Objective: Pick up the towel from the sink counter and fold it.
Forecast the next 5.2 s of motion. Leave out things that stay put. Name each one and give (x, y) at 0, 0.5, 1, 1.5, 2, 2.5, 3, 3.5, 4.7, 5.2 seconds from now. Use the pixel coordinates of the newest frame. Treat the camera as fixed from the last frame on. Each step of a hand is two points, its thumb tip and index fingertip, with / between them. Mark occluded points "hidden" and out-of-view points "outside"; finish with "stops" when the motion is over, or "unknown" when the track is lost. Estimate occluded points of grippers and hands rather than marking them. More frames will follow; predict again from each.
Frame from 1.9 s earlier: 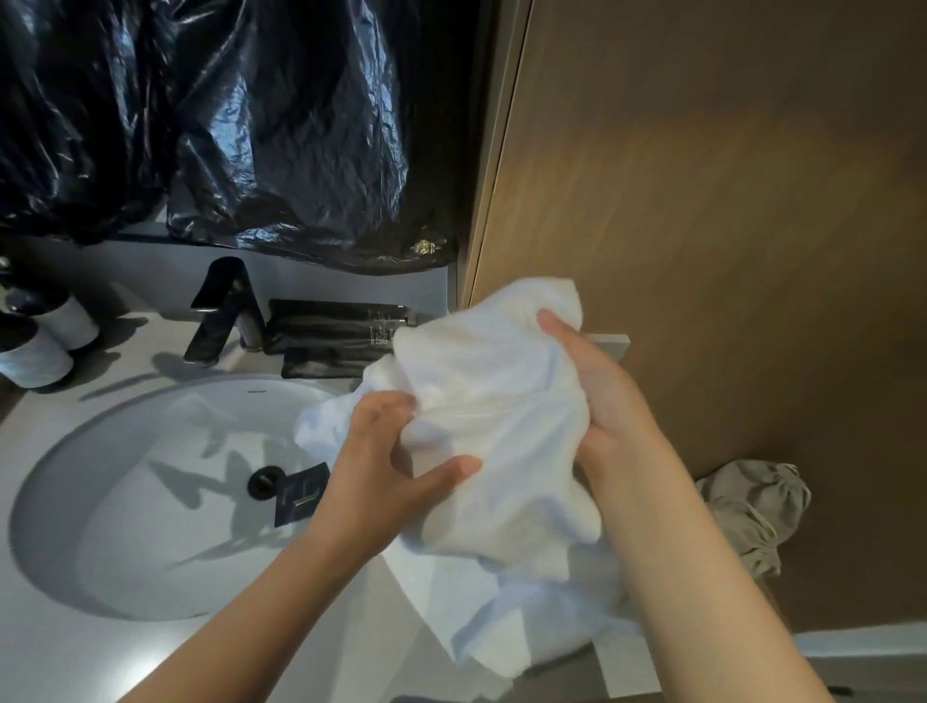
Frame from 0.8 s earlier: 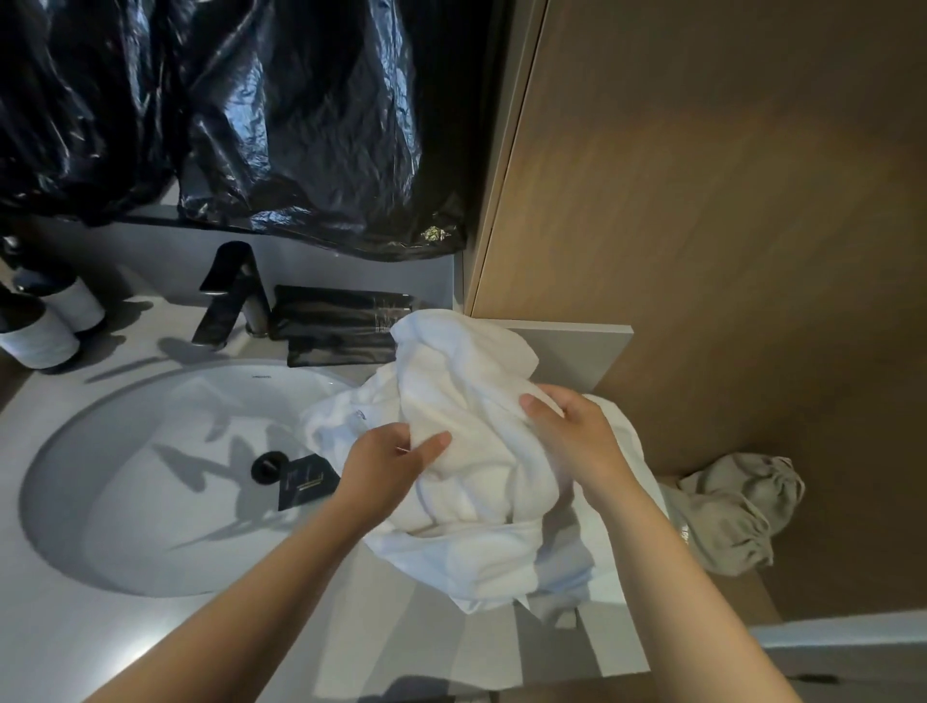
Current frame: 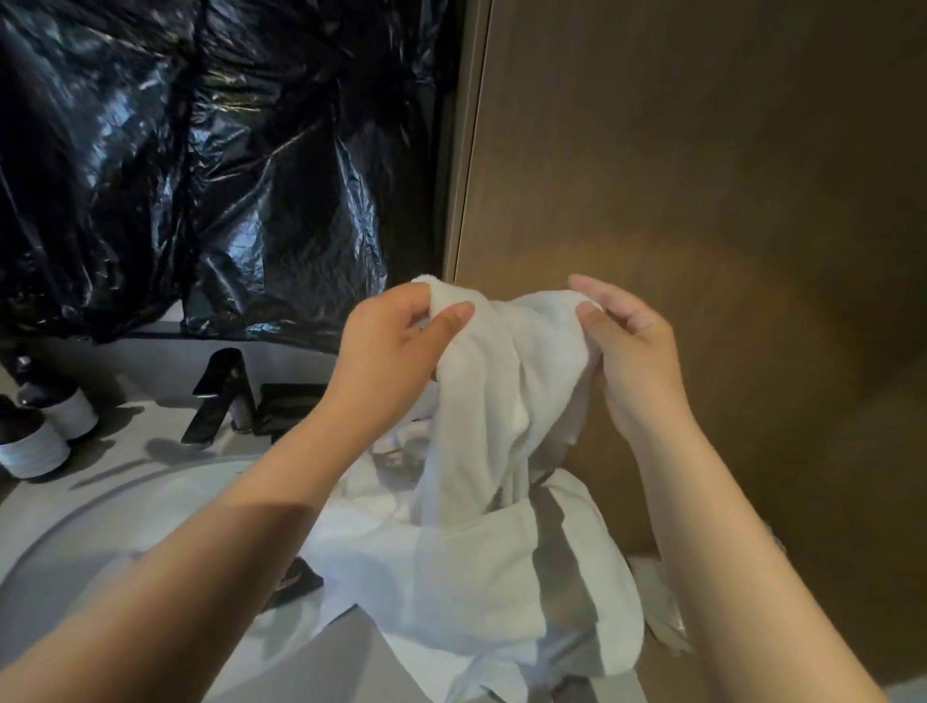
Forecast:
white towel: (490, 457) (449, 525) (443, 532) (452, 439) (470, 441) (443, 532) (465, 481) (465, 516) (425, 517) (449, 502)
left hand: (464, 301)/(427, 344) (447, 449)/(427, 431) (432, 506)/(415, 522) (444, 260)/(421, 309) (449, 247)/(432, 289) (435, 550)/(393, 545) (450, 355)/(439, 372) (467, 533)/(432, 477) (414, 388)/(424, 409) (402, 395)/(396, 368)
right hand: (583, 302)/(570, 277) (527, 480)/(502, 484) (494, 523)/(511, 547) (588, 267)/(554, 304) (604, 246)/(569, 256) (481, 512)/(507, 522) (557, 361)/(550, 360) (550, 469)/(548, 461) (460, 441)/(465, 398) (527, 336)/(546, 375)

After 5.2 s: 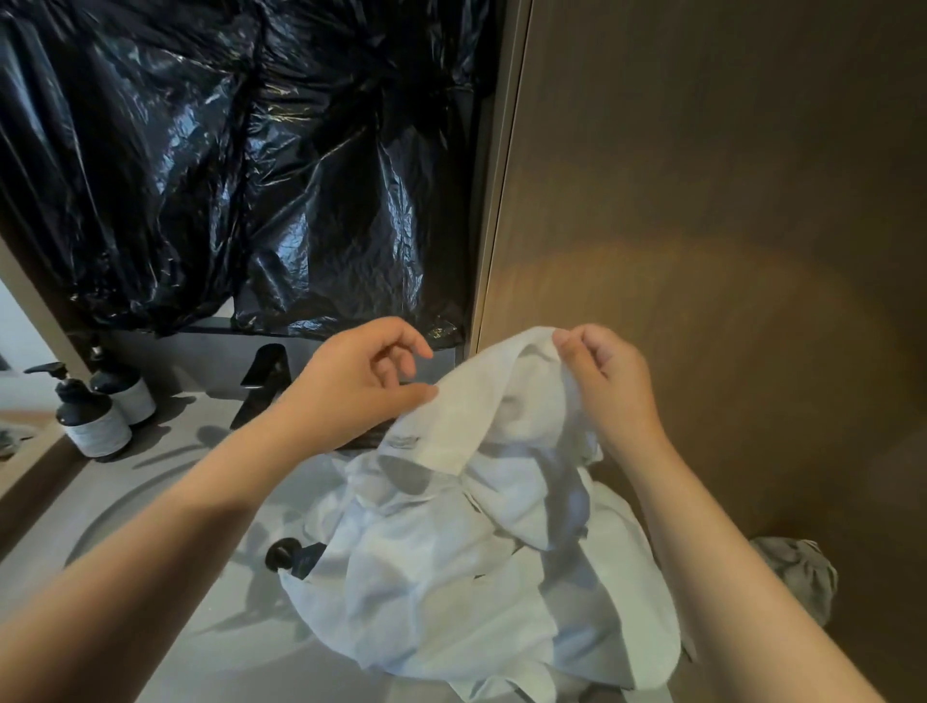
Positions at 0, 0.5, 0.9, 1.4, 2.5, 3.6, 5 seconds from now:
white towel: (478, 493) (507, 446) (500, 429) (508, 430) (636, 181) (634, 200) (596, 263)
left hand: (436, 387)/(431, 360) (462, 336)/(455, 315) (496, 240)/(477, 282) (487, 214)/(488, 231) outside outside outside
right hand: (558, 333)/(577, 371) (588, 250)/(623, 298) (540, 292)/(544, 247) (634, 335)/(625, 338) outside outside outside/(765, 22)

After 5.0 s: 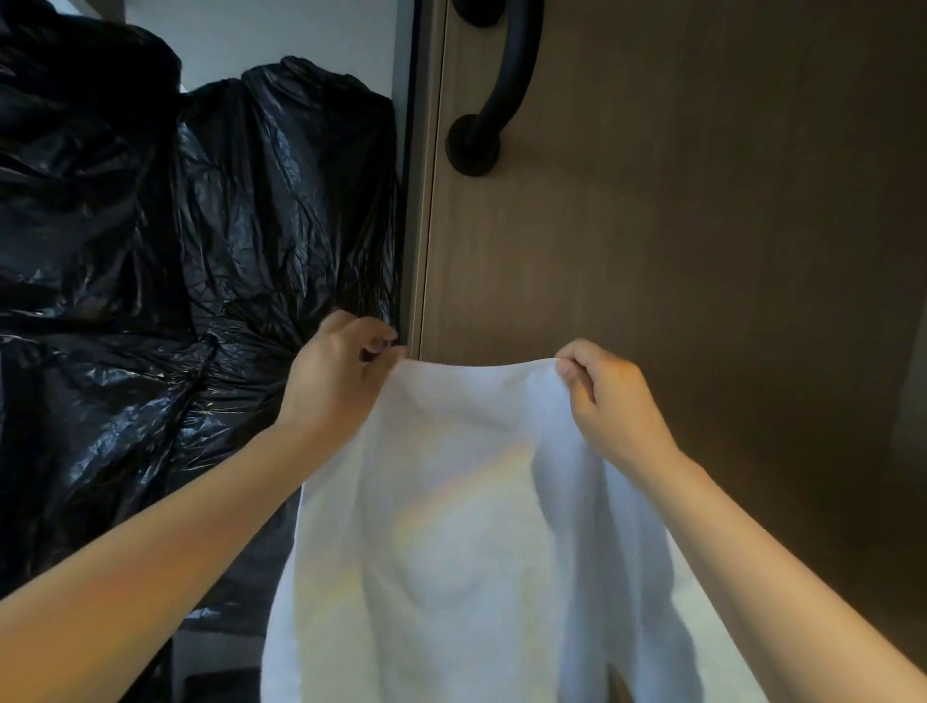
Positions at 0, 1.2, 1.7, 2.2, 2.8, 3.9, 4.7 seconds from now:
white towel: (485, 551) (462, 547) (455, 529) (474, 568) (488, 591) (506, 639) outside
left hand: (398, 345)/(392, 336) (441, 332)/(437, 354) (421, 314)/(417, 328) (483, 381)/(474, 344) (524, 420)/(519, 430) (503, 447)/(493, 470) (434, 688)/(428, 685)
right hand: (566, 363)/(563, 380) (565, 412)/(559, 406) (587, 395)/(579, 398) (525, 369)/(518, 382) (527, 378)/(517, 388) (588, 502)/(581, 502) outside

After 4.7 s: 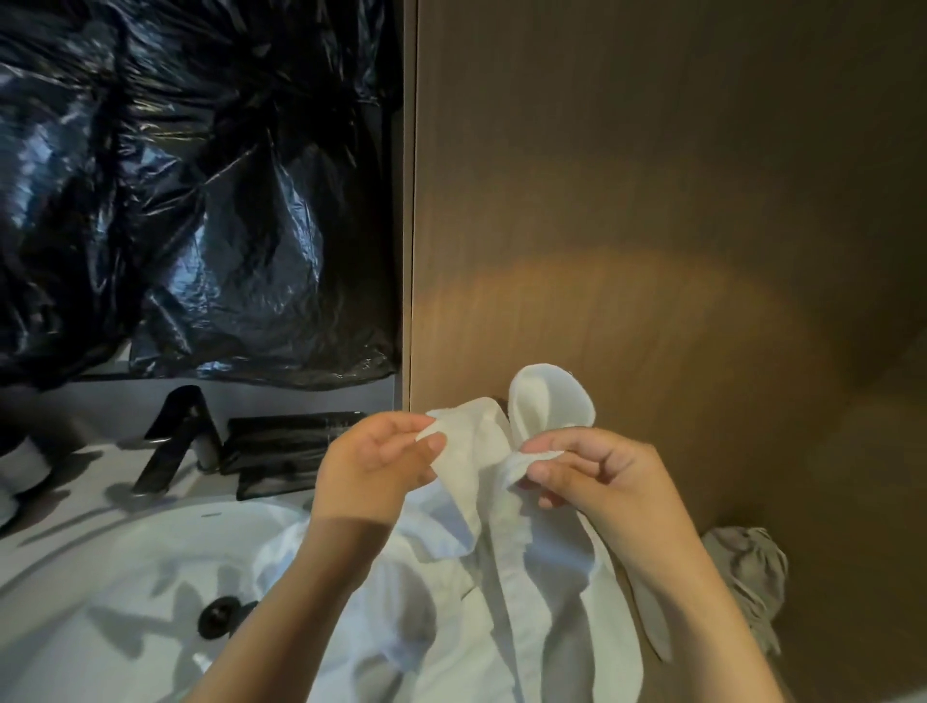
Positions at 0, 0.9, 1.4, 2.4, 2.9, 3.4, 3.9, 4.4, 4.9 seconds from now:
white towel: (500, 544) (485, 576) (471, 563) (482, 418) (504, 381) (522, 265) (493, 300) (489, 384) (509, 441)
left hand: (443, 432)/(437, 430) (469, 475)/(479, 446) (416, 400)/(434, 378) (330, 180)/(355, 171) (305, 117)/(329, 110) outside (376, 21)/(386, 1) (508, 218)/(508, 184) (467, 352)/(455, 312)
right hand: (529, 466)/(521, 454) (491, 449)/(489, 466) (524, 434)/(545, 470) (673, 282)/(691, 336) (748, 198)/(777, 238) (818, 18)/(830, 36) (730, 108)/(744, 86) (544, 252)/(534, 268) (509, 274)/(519, 312)

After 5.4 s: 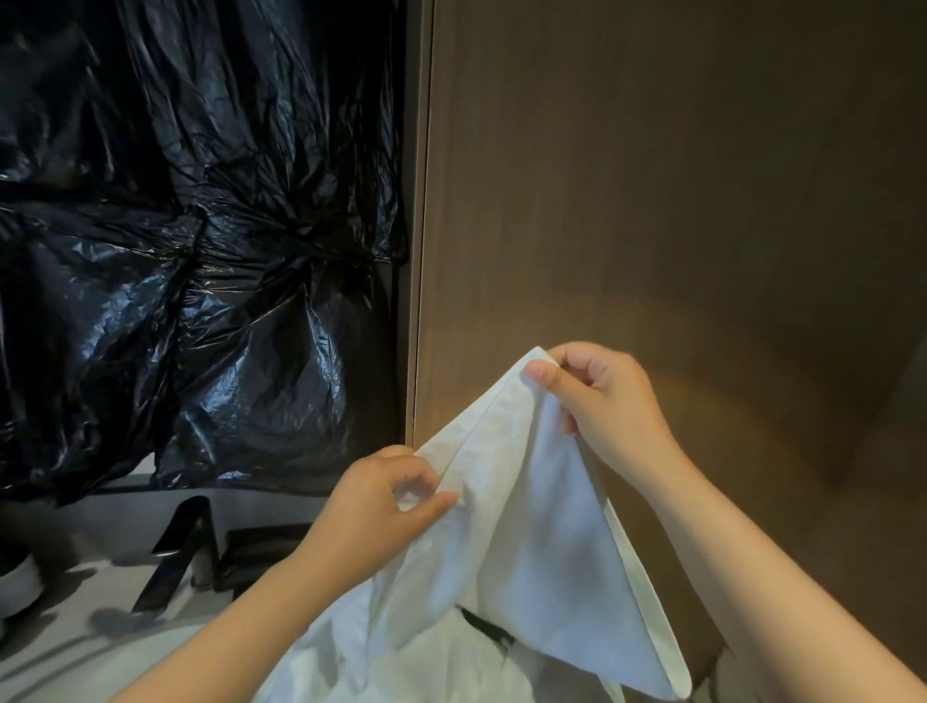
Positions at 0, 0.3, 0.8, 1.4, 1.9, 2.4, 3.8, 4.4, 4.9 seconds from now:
white towel: (507, 529) (511, 500) (533, 474) (533, 435) (513, 415) (521, 414) (475, 616) (487, 616) (509, 565)
left hand: (454, 493)/(440, 503) (432, 463)/(425, 479) (414, 459)/(408, 485) (374, 345)/(334, 384) (378, 244)/(367, 258) (385, 266)/(371, 271) (463, 536)/(455, 520) (476, 579)/(472, 582) (403, 558)/(411, 560)
right hand: (527, 357)/(541, 392) (554, 318)/(561, 356) (598, 281)/(612, 329) (675, 243)/(669, 296) (724, 222)/(708, 271) (726, 234)/(714, 270) (516, 505)/(504, 515) (546, 486)/(534, 504) (601, 418)/(582, 434)

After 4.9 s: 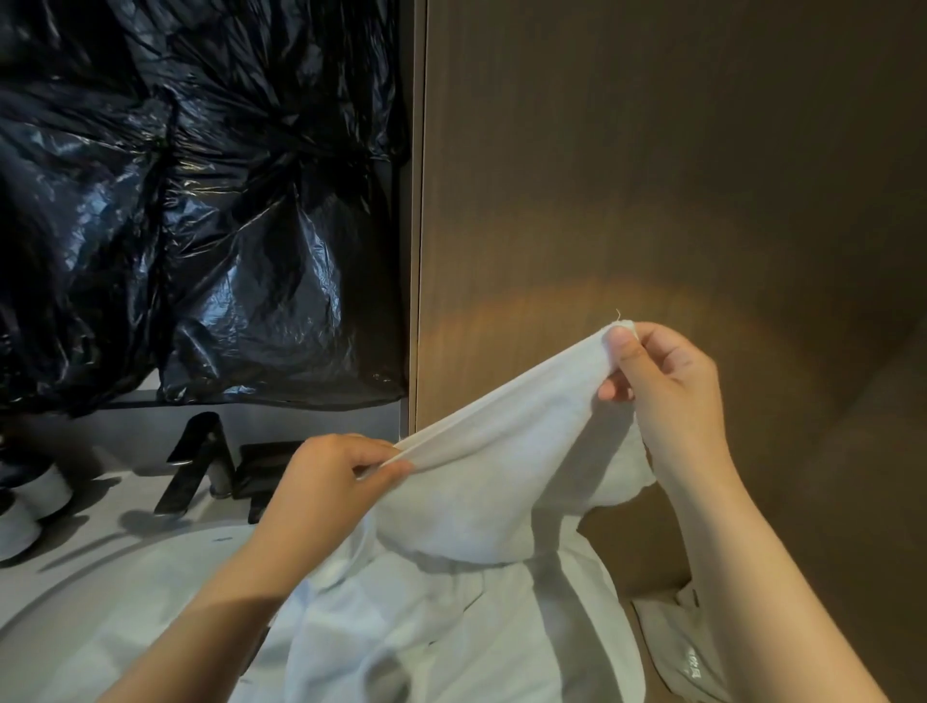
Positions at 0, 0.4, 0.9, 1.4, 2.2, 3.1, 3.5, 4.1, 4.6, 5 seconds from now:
white towel: (514, 471) (539, 409) (535, 344) (528, 318) (519, 333) (501, 449) (516, 470) (486, 521) (479, 533) (474, 538)
left hand: (408, 464)/(416, 467) (386, 389)/(381, 400) (365, 192)/(363, 194) (334, 128)/(325, 155) (325, 132)/(318, 157) (386, 237)/(382, 254) (452, 287)/(455, 305) (469, 396)/(481, 394) (451, 410)/(473, 403) (452, 417)/(473, 414)
right hand: (620, 323)/(597, 342) (674, 232)/(646, 269) (771, 147)/(751, 166) (782, 134)/(757, 165) (755, 167)/(740, 201) (684, 301)/(686, 331) (628, 288)/(615, 328) (502, 408)/(513, 398) (511, 414)/(480, 392) (492, 422)/(486, 425)

